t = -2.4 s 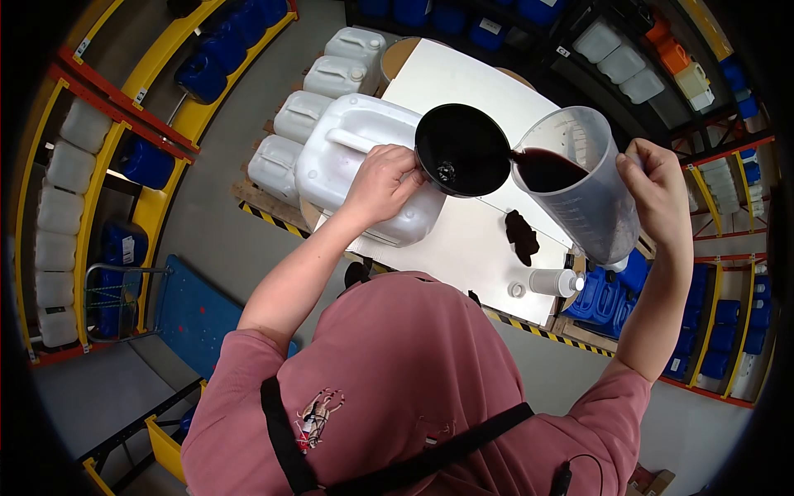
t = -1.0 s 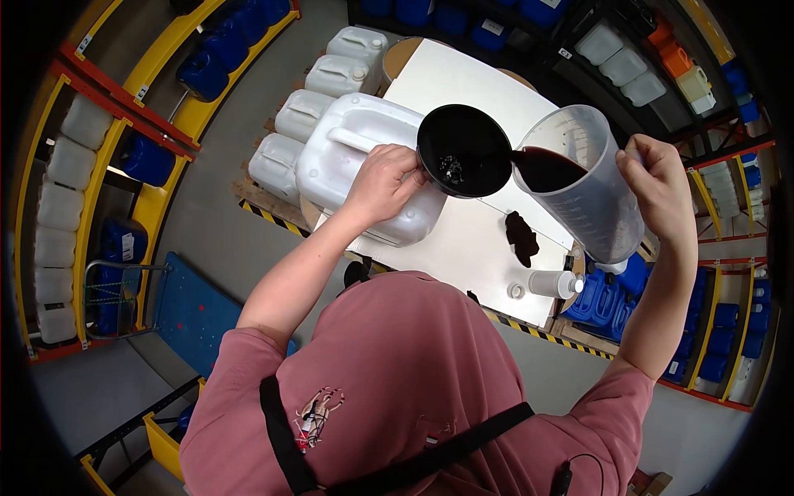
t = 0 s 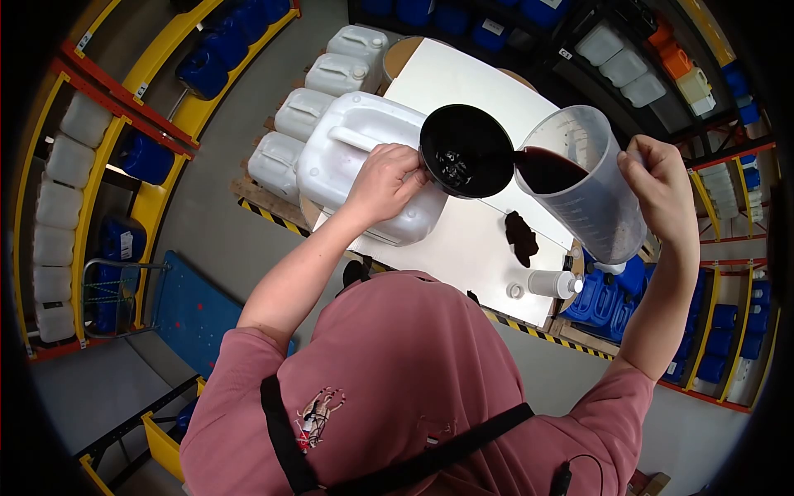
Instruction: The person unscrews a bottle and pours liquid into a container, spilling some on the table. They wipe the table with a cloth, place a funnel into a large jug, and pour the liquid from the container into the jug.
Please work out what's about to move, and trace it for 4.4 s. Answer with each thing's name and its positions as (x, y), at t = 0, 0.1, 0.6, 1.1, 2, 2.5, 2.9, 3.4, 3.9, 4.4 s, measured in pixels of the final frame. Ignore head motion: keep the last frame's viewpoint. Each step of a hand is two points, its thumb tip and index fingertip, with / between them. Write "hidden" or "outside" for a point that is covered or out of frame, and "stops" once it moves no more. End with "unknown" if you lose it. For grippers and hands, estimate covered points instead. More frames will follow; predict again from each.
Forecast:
clear plastic measuring pitcher: (584, 180) (584, 180) (584, 180) (581, 184) (565, 194) (567, 208) (572, 209) (577, 202) (577, 196) (577, 193)
right hand: (620, 154)/(637, 180) (619, 153)/(637, 179) (620, 154)/(637, 180) (620, 160)/(639, 186) (617, 206)/(614, 215) (627, 225)/(628, 219) (635, 229)/(634, 215) (640, 201)/(637, 185) (631, 175)/(629, 162) (629, 165)/(624, 155)

